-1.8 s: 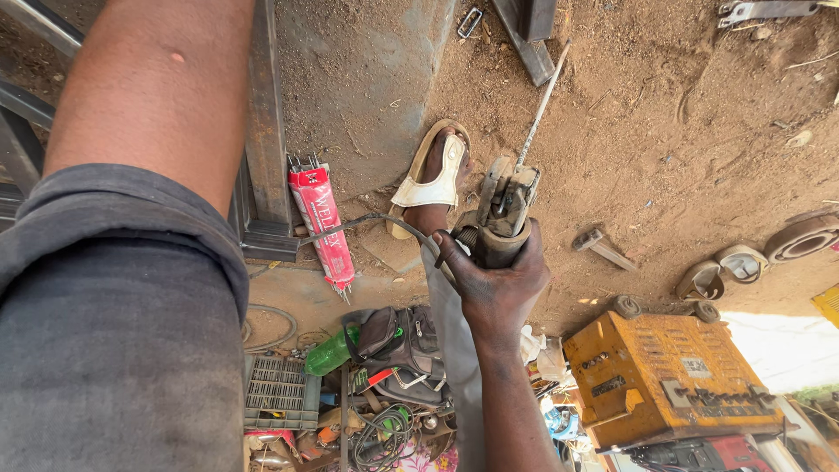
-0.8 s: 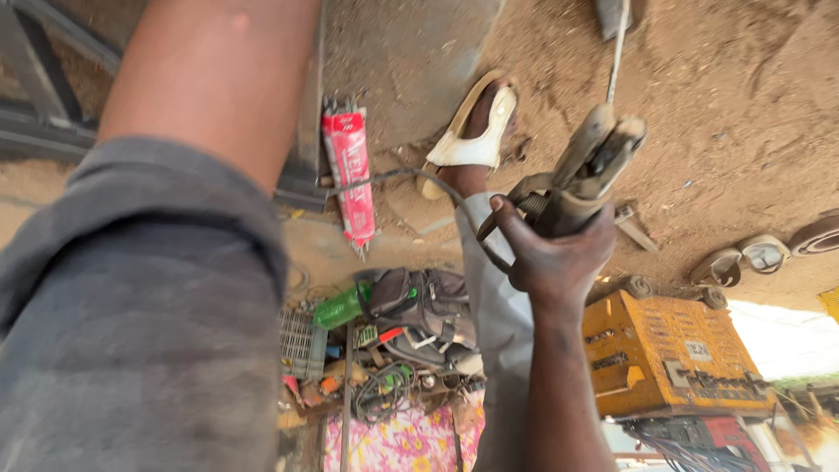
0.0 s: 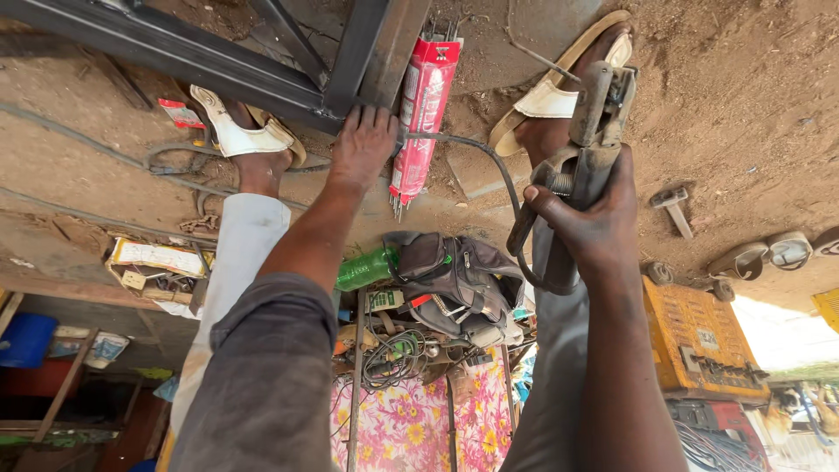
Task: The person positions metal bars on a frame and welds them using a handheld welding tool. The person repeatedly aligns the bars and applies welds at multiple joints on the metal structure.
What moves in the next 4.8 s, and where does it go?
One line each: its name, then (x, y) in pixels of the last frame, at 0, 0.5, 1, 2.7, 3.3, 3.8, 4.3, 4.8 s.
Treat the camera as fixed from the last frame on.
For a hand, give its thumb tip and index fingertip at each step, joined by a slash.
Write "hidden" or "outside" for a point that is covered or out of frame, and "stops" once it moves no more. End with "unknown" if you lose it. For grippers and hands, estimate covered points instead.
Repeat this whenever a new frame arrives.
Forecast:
welding electrode holder with rod: (587, 164) (582, 164) (589, 160) (659, 184) (646, 178) (645, 192) (651, 188) (658, 180)
left hand: (378, 136)/(382, 122) (383, 139)/(389, 128) (381, 136)/(388, 123) (402, 124)/(406, 114) (392, 148)/(404, 115) (391, 134)/(403, 118) (389, 136)/(399, 125) (386, 131)/(394, 127)
right hand: (530, 189)/(582, 146) (523, 190)/(575, 150) (530, 183)/(582, 150) (591, 217)/(646, 159) (577, 207)/(632, 169) (580, 195)/(635, 168) (581, 192)/(638, 162) (585, 187)/(642, 156)

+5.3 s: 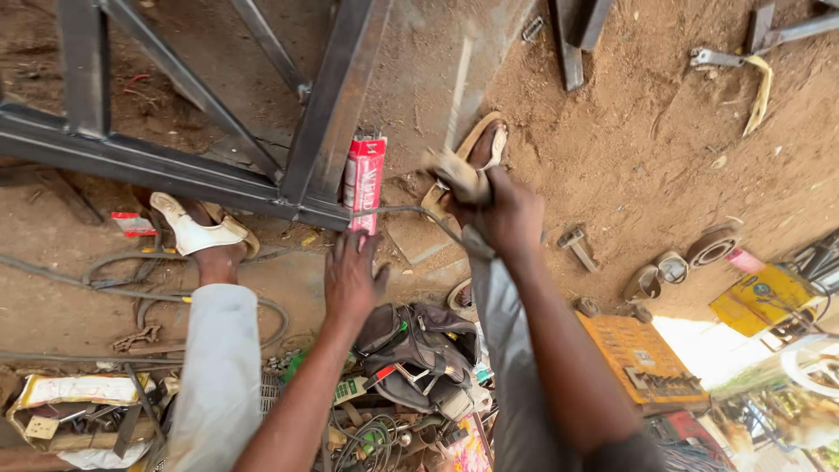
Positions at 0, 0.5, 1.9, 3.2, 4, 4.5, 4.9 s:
welding electrode holder with rod: (469, 184) (482, 65) (485, 72) (467, 106) (409, 237) stops
left hand: (385, 268)/(376, 237) (386, 273)/(374, 246) (362, 267)/(349, 242) (353, 267)/(342, 242) (389, 267)/(387, 267) (388, 269)/(382, 252) (396, 270)/(390, 245)
right hand: (448, 207)/(482, 168) (480, 61)/(492, 56) (487, 56)/(491, 66) (450, 111)/(473, 95) (382, 251)/(401, 226) (380, 241)/(395, 224) (395, 227)/(400, 220)

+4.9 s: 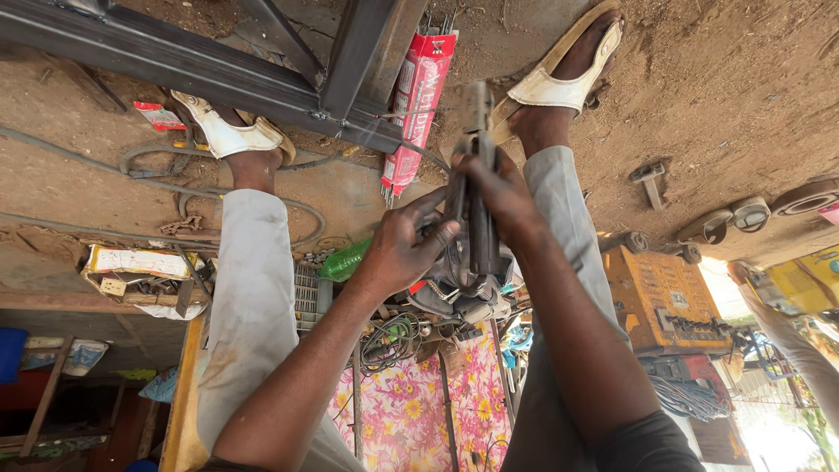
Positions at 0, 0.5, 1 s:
welding electrode holder with rod: (477, 170) (457, 169) (469, 167)
left hand: (458, 227)/(451, 188) (441, 232)/(437, 224) (444, 236)/(442, 216)
right hand: (459, 164)/(464, 152) (425, 196)/(458, 158) (438, 177)/(456, 152)

